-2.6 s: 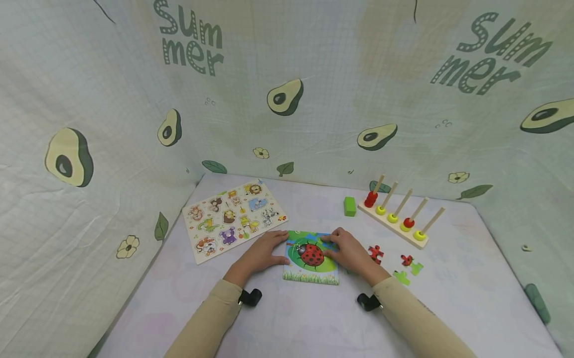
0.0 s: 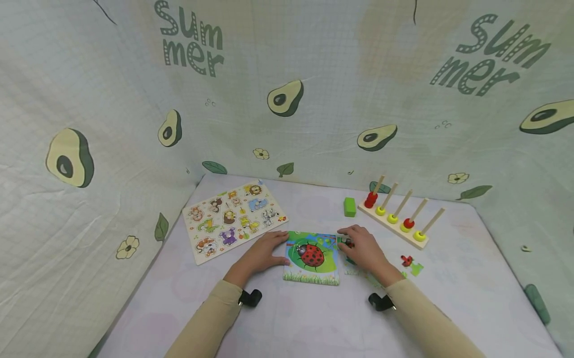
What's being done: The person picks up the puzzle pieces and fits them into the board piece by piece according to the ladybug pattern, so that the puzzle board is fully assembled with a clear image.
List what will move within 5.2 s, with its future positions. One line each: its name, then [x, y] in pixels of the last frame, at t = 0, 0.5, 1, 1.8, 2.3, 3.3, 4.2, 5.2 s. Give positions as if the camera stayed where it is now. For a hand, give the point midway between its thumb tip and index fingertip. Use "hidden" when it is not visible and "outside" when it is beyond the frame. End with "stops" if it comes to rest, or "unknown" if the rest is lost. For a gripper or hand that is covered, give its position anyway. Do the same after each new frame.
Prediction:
green ladybug head puzzle piece: [345, 240] [346, 243] [346, 242] [346, 242] [343, 241] [308, 250] [299, 253] [297, 255]
right hand: [341, 241] [351, 246] [353, 247] [352, 247] [350, 243] [315, 253] [302, 256] [299, 260]

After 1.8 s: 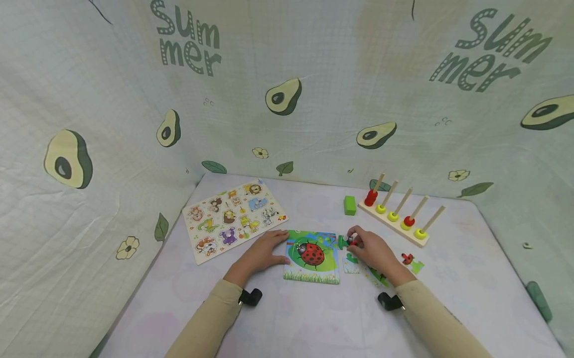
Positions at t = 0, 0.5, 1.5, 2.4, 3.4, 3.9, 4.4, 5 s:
green ladybug head puzzle piece: [346, 241] [343, 240] [308, 249] [299, 252] stops
right hand: [352, 245] [350, 241] [315, 252] [302, 255] [299, 259] [298, 259] [298, 259] [314, 252]

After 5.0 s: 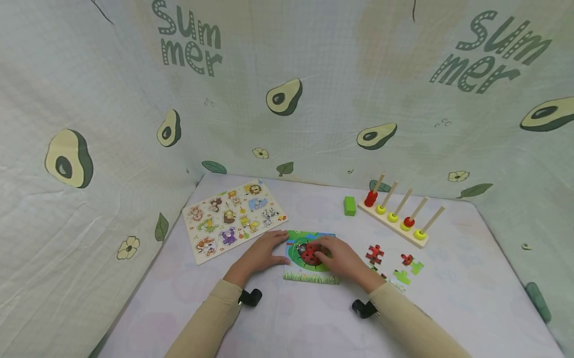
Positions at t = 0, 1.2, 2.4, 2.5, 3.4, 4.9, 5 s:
red spotted puzzle piece: [374, 255] [375, 253] [372, 249] [372, 249] [368, 249] [314, 250] [313, 251]
right hand: [314, 253] [376, 255] [377, 252] [376, 252] [375, 250] [318, 252] [317, 252]

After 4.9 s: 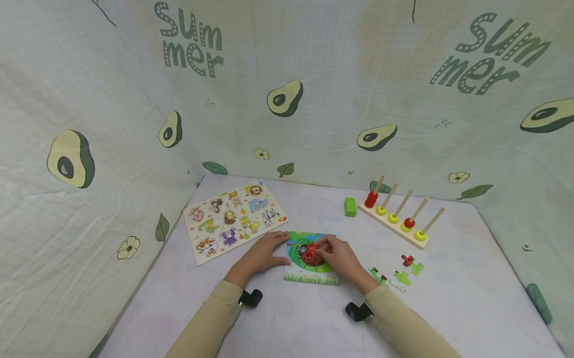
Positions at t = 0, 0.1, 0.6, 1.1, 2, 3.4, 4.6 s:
right hand: [318, 252] [318, 252] [315, 256] [310, 261] [312, 263] [324, 260] [402, 263]

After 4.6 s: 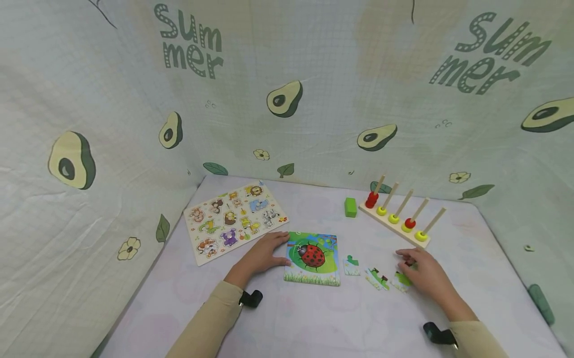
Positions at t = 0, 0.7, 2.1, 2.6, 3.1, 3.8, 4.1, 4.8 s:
red and light green puzzle piece: [410, 262] [414, 263] [404, 256] [391, 254] [372, 254] [344, 256] [334, 258] [327, 257]
right hand: [403, 263] [419, 266] [411, 258] [398, 255] [378, 254] [349, 255] [338, 258] [330, 257]

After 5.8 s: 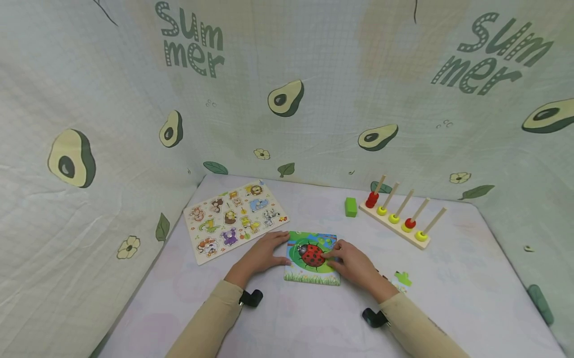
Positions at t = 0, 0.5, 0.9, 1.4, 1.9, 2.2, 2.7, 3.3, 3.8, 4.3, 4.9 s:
white and green corner puzzle piece: [351, 266] [351, 266] [351, 266] [351, 266] [352, 265] [352, 264] [351, 263] [348, 266] [339, 262] [310, 266] [298, 267]
right hand: [328, 264] [330, 264] [334, 260] [351, 260] [356, 266] [355, 267] [354, 265] [352, 263] [344, 258] [315, 261] [300, 263]

